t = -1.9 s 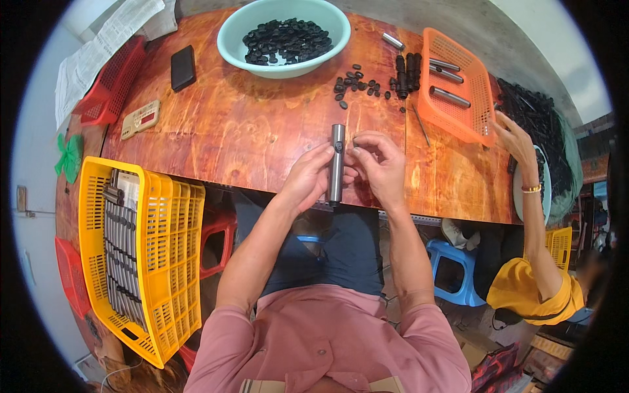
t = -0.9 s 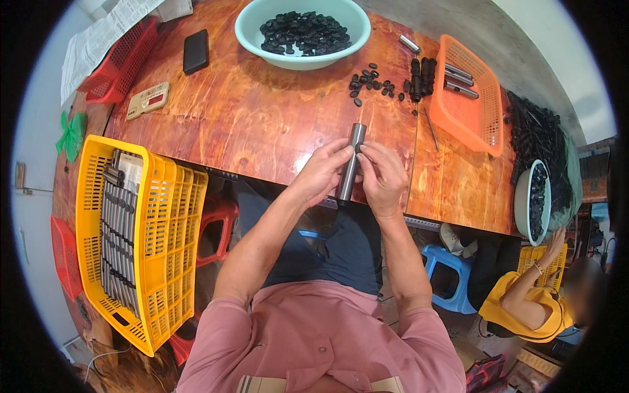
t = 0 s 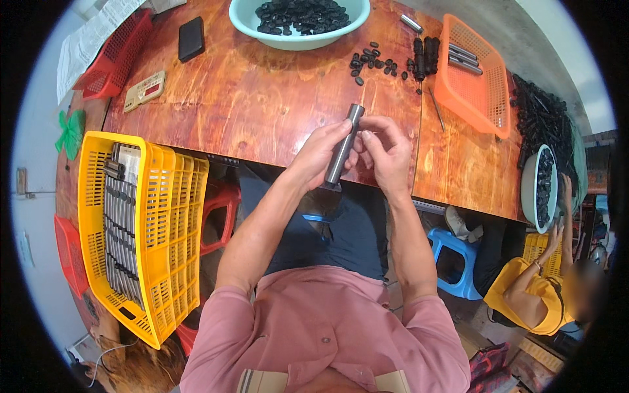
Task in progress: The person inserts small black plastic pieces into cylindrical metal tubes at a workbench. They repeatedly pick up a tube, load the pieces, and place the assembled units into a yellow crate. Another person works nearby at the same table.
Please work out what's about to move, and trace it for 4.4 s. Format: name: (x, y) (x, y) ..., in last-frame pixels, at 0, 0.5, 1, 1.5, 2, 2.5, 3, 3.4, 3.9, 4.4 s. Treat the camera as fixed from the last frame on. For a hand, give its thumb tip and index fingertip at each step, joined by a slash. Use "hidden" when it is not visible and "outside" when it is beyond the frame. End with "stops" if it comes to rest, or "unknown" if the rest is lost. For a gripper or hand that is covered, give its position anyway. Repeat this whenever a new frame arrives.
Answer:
silver metal tube with black tip: (344, 144) (345, 153) (359, 142) (361, 120) (363, 125) (363, 129) (359, 129) (364, 132) (363, 117) (104, 151)
left hand: (346, 122)/(361, 130) (352, 129)/(360, 145) (362, 146)/(361, 153) (353, 132)/(356, 112) (354, 136)/(357, 118) (354, 139)/(359, 122) (358, 141)/(358, 123) (361, 145)/(361, 127) (368, 125)/(358, 118) (129, 149)/(125, 138)
right hand: (363, 134)/(361, 125) (363, 127)/(361, 113) (378, 129)/(375, 115) (378, 119)/(375, 107) (378, 130)/(375, 118) (377, 110)/(378, 108) (373, 89)/(381, 91) (375, 95)/(382, 97) (418, 88)/(408, 95) (402, 82)/(397, 86)

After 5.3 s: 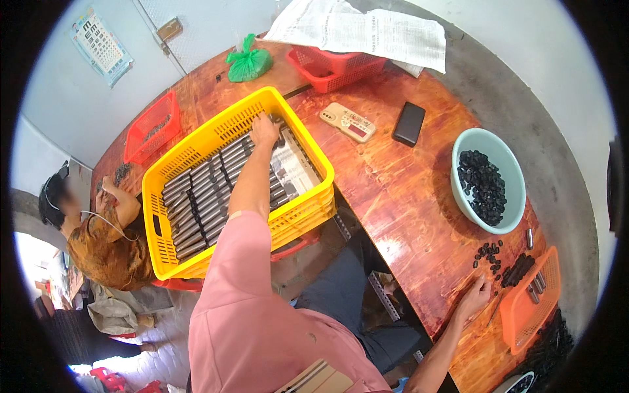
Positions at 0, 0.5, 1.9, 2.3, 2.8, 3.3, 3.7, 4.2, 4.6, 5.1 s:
silver metal tube with black tip: hidden hidden (270, 129) (275, 159) hidden hidden hidden hidden hidden hidden
silver metal tube with black tip: (533, 295) (533, 295) (533, 295) (533, 295) (533, 295) (533, 295) (533, 295) (526, 285) (540, 290) (447, 305)
left hand: (279, 123)/(268, 118) (289, 143)/(279, 126) (271, 134)/(266, 123) (291, 222)/(285, 208) unknown
right hand: (485, 275)/(476, 285) (484, 275)/(478, 282) (483, 273)/(476, 281) (481, 273)/(475, 280) (475, 270)/(471, 275) (475, 274)/(471, 277) (532, 280)/(532, 281) (531, 293)/(533, 288) (534, 302)/(537, 299) (450, 316)/(448, 298)

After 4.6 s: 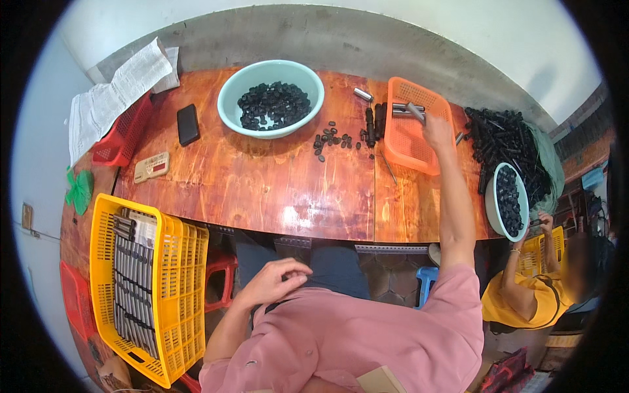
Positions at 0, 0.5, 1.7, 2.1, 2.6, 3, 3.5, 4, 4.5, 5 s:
silver metal tube with black tip: (419, 115) (327, 210) (307, 207) (307, 207) (309, 206) (309, 207) (309, 208) (315, 238) (314, 243) (318, 216)
small black oval plastic piece: (321, 158) (321, 158) (321, 158) (326, 166) (325, 168) (312, 190) (309, 196) hidden hidden hidden
left hand: (305, 276)/(309, 271) (320, 207)/(328, 196) (304, 199)/(312, 192) (306, 203)/(311, 189) (309, 203)/(311, 188) (309, 203)/(313, 186) (308, 201)/(313, 187) (317, 216)/(326, 227) (320, 221)/(328, 235) (322, 222)/(319, 212)
right hand: (426, 127)/(426, 122) (335, 215)/(323, 204) (330, 171)/(328, 163) (330, 170)/(327, 161) (329, 172)/(331, 165) (319, 195)/(318, 185) (315, 201)/(314, 192) (322, 205)/(320, 199) (326, 210)/(324, 205) (335, 204)/(331, 197)

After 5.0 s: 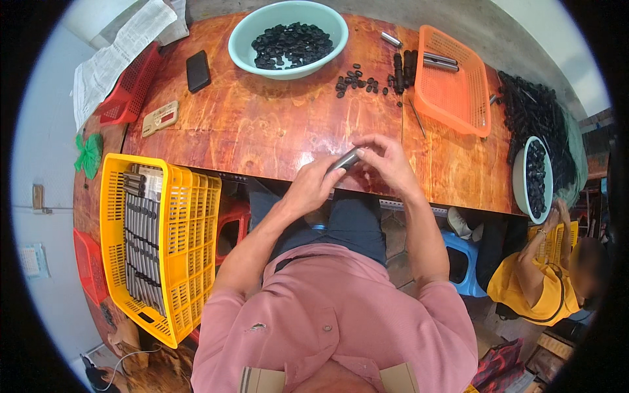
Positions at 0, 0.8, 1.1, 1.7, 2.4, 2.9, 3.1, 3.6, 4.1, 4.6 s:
silver metal tube with black tip: (339, 164) (341, 143) (344, 145) (340, 146) (340, 139) (296, 138) (226, 153) (146, 204) (137, 174) (132, 168)
left hand: (342, 171)/(340, 160) (338, 152)/(339, 136) (338, 154)/(341, 138) (340, 155)/(339, 139) (339, 144)/(337, 132) (299, 136)/(308, 146) (235, 147)/(238, 146) (138, 196)/(141, 194) (149, 182)/(148, 170) (146, 173)/(145, 170)
right hand: (358, 152)/(355, 144) (358, 144)/(355, 135) (355, 136)/(356, 130) (347, 114)/(355, 112) (361, 104)/(362, 108) (373, 103)/(369, 111) (367, 102)/(367, 112) (364, 105)/(367, 114) (363, 105)/(368, 116) (364, 108)/(370, 119)

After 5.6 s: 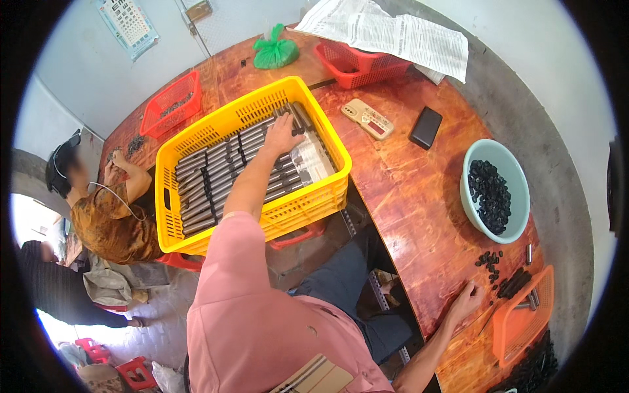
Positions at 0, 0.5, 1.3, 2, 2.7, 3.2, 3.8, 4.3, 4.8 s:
left hand: (301, 135)/(291, 114) (299, 131)/(293, 115) (305, 141)/(299, 122) (307, 144)/(304, 125) (310, 145)/(300, 124) (309, 144)/(300, 123) (306, 141)/(304, 127) (284, 134)/(290, 122) (288, 138)/(292, 126)

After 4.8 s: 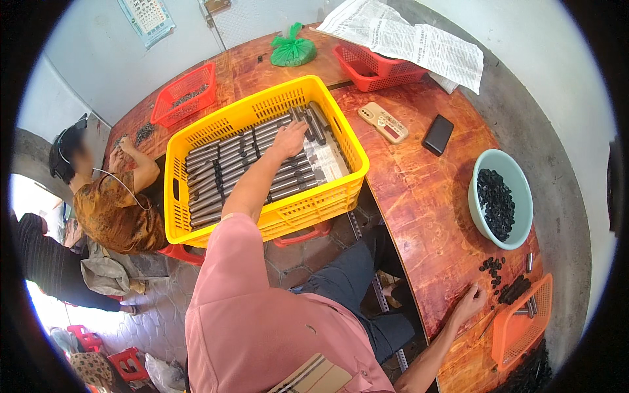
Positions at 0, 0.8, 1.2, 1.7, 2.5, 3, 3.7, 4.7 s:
left hand: (302, 137)/(307, 125) (311, 133)/(303, 120) (307, 140)/(299, 125) (308, 143)/(302, 128) (303, 132)/(302, 123) (310, 136)/(308, 124) (319, 143)/(318, 127) (323, 141)/(315, 122)

